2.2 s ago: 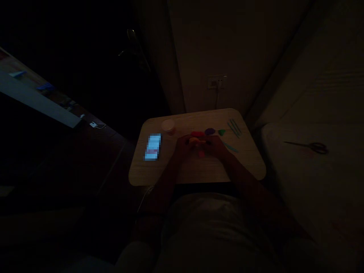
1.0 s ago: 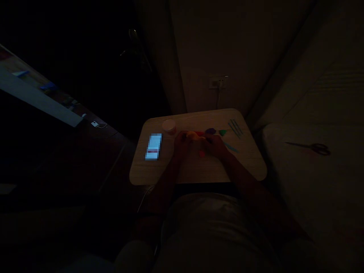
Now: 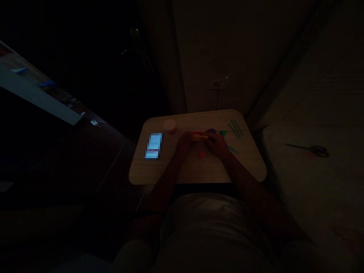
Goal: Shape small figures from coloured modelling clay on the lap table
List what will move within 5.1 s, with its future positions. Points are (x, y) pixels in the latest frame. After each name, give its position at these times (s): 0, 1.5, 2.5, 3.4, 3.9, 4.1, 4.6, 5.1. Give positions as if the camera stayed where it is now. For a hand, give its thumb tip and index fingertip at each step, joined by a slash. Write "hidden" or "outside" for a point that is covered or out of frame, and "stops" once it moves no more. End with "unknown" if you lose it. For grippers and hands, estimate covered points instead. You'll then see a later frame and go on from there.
left hand: (193, 133)/(195, 136) (201, 142)/(197, 135) (200, 141)/(194, 135) (198, 139)/(196, 134) (192, 134)/(192, 133) (194, 134)/(194, 133) (197, 139)/(197, 136) (199, 138)/(196, 140)

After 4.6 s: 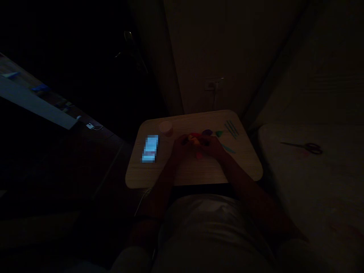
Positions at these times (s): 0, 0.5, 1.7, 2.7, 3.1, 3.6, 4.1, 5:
orange modelling clay: (194, 140) (194, 141) (185, 137) (194, 145) (195, 143) (197, 142) (199, 137) (196, 139)
left hand: (194, 140)/(193, 137) (195, 140)/(193, 141) (190, 140)/(189, 136) (199, 145)/(201, 143) (198, 145)/(198, 144) (195, 140)/(194, 144) (184, 133)/(183, 138) (192, 141)/(193, 139)
right hand: (196, 146)/(195, 141) (196, 145)/(193, 143) (197, 141)/(196, 145) (198, 142)/(199, 147) (200, 142)/(200, 146) (200, 140)/(200, 142) (203, 137)/(201, 139) (200, 139)/(198, 138)

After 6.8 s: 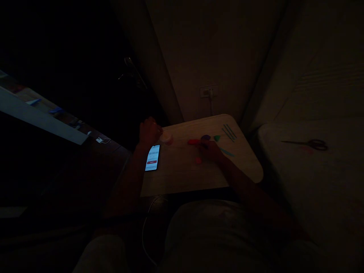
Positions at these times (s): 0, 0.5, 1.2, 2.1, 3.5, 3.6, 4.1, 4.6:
orange modelling clay: (160, 132) (162, 133) (171, 131) (195, 141) stops
left hand: (162, 130)/(160, 131) (164, 131)/(162, 132) (170, 127)/(170, 128) (174, 134)/(173, 135) (161, 130)/(160, 131) (162, 129)/(162, 130) (190, 141)/(189, 140) (192, 143)/(191, 143)

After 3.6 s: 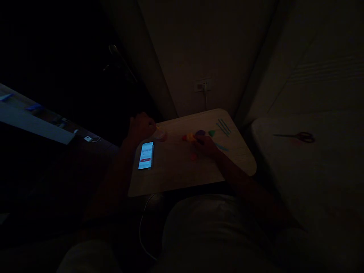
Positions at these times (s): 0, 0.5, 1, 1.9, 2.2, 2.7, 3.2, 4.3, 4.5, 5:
orange modelling clay: (190, 137) (189, 137) (190, 139) (190, 144) (189, 146) (189, 146) (189, 145) (190, 141) stops
left hand: (154, 126)/(154, 126) (184, 137)/(183, 137) (186, 139)/(185, 139) (190, 145)/(191, 142) (190, 146)/(189, 144) (189, 147)/(187, 146) (188, 145)/(185, 143) (194, 146)/(187, 143) (190, 142)/(188, 140) (192, 144)/(188, 143)

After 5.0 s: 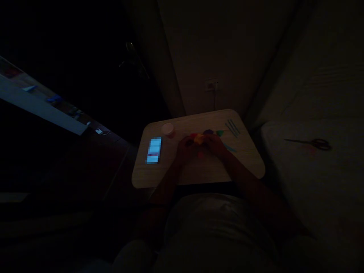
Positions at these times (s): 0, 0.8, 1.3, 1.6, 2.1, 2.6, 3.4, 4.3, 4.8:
right hand: (201, 137)/(199, 141) (199, 140)/(198, 144) (199, 142)/(199, 144) (198, 142)/(198, 144) (200, 139)/(199, 139) (199, 142)/(200, 145) (197, 145)/(196, 144) (197, 147)/(197, 149) (198, 142)/(198, 143)

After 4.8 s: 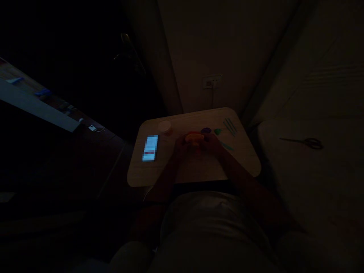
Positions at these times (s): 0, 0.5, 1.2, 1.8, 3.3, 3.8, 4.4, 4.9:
left hand: (193, 138)/(192, 138) (191, 136)/(186, 138) (195, 139)/(195, 136) (198, 143)/(195, 134) (197, 141)/(200, 144) (198, 143)/(200, 145) (193, 138)/(195, 143) (195, 140)/(196, 142)
right hand: (195, 141)/(195, 141) (198, 139)/(195, 139) (194, 143)/(193, 131) (198, 137)/(194, 132) (194, 141)/(194, 145) (194, 142)/(193, 144) (193, 146)/(192, 143) (195, 143)/(195, 146)

